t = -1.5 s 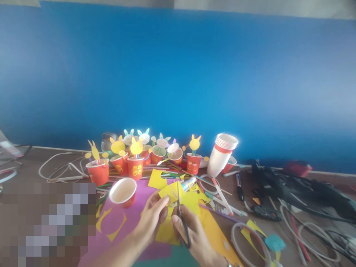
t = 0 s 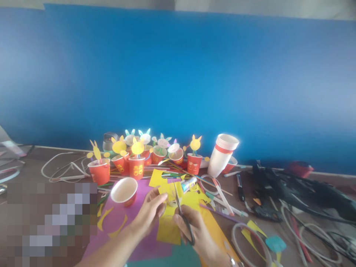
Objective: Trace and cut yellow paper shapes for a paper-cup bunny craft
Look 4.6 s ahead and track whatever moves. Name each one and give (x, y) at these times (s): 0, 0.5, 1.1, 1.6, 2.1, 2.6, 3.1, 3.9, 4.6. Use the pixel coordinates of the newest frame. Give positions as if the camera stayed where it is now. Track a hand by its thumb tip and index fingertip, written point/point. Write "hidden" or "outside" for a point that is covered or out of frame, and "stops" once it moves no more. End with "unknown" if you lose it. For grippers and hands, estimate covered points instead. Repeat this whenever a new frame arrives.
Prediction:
black-handled scissors: (180, 210) (179, 210) (179, 210) (179, 210) (179, 210) (179, 210) (190, 204) (179, 212) (179, 212)
left hand: (169, 193)/(166, 198) (176, 199)/(173, 207) (175, 199)/(170, 207) (174, 199)/(173, 203) (173, 198)/(168, 204) (169, 197)/(165, 203) (169, 193)/(165, 195) (171, 194)/(166, 199) (172, 199)/(169, 203)
right hand: (173, 216)/(176, 222) (173, 220)/(174, 222) (172, 220)/(178, 226) (173, 219)/(178, 224) (171, 221)/(177, 224) (170, 221)/(177, 225) (180, 207)/(181, 211) (172, 220)/(174, 222) (172, 222)/(176, 226)

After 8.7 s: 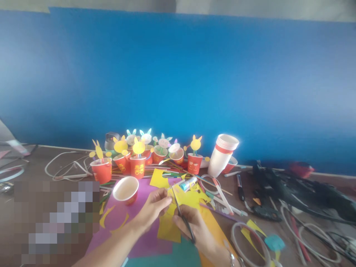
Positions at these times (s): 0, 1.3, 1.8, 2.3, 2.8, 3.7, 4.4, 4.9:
black-handled scissors: (179, 209) (178, 209) (179, 209) (178, 209) (177, 210) (193, 199) (195, 201) (194, 203)
second yellow paper piece: hidden hidden hidden hidden hidden hidden (176, 211) (175, 197)
left hand: (174, 197)/(168, 203) (171, 196)/(167, 203) (170, 195)/(165, 201) (168, 193)/(164, 200) (167, 192)/(165, 200) (172, 200)/(166, 209) (174, 212)/(174, 210) (179, 200)/(183, 198)
right hand: (171, 220)/(177, 224) (170, 219)/(176, 223) (171, 219)/(176, 224) (170, 220)/(175, 225) (170, 224)/(176, 228) (180, 206)/(185, 198) (182, 205)/(186, 197) (184, 205)/(186, 199)

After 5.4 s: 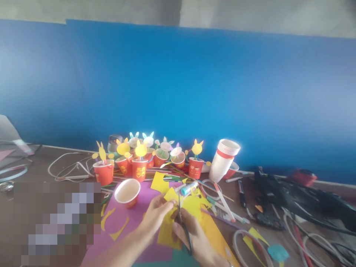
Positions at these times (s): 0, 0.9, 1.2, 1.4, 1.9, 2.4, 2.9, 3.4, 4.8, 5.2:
left hand: (179, 201)/(180, 203) (178, 201)/(181, 202) (178, 201)/(181, 203) (178, 202)/(180, 203) (177, 200)/(177, 204) (178, 200)/(176, 206) (178, 201)/(175, 206) (178, 201)/(174, 206) (174, 199)/(170, 204) (177, 200)/(173, 209)

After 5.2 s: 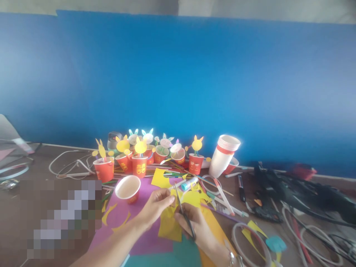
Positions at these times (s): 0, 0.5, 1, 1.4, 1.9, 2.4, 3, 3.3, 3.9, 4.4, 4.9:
second yellow paper piece: (174, 194) (173, 194) (172, 193) (171, 193) (168, 188) (172, 189) stops
left hand: (177, 196)/(173, 204) (177, 196)/(171, 203) (175, 193)/(170, 201) (174, 193)/(168, 199) (173, 194)/(169, 196) (174, 195)/(170, 200) (173, 195)/(170, 199) (174, 196)/(171, 201) stops
right hand: (171, 215)/(178, 218) (172, 215)/(178, 220) (173, 215)/(174, 204) (175, 213)/(175, 200) (173, 214)/(173, 202) (173, 216)/(172, 203) (172, 215)/(171, 210) (173, 214)/(173, 219) (171, 215)/(176, 221) (171, 214)/(177, 222) (174, 213)/(176, 219)

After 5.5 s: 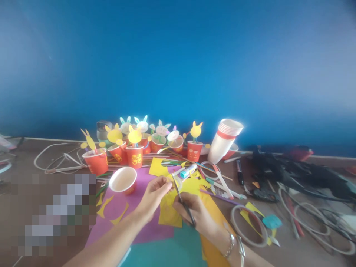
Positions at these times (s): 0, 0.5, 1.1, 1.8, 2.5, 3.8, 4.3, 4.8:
black-handled scissors: (180, 198) (181, 198) (180, 198) (180, 198) (190, 192) (192, 189) (191, 187) (181, 187)
second yellow paper piece: (171, 180) (171, 181) (171, 182) (171, 182) (175, 192) hidden hidden hidden
left hand: (173, 182)/(169, 189) (174, 185)/(170, 190) (174, 185)/(171, 191) (173, 186)/(169, 193) (176, 192)/(170, 199) (166, 183)/(167, 175) (176, 190)/(173, 194) (156, 196)/(160, 192)
right hand: (171, 204)/(179, 211) (172, 205)/(177, 210) (171, 208)/(178, 212) (171, 208)/(179, 212) (178, 198)/(181, 191) (186, 193)/(186, 184) (183, 191)/(183, 185) (188, 198)/(182, 188)

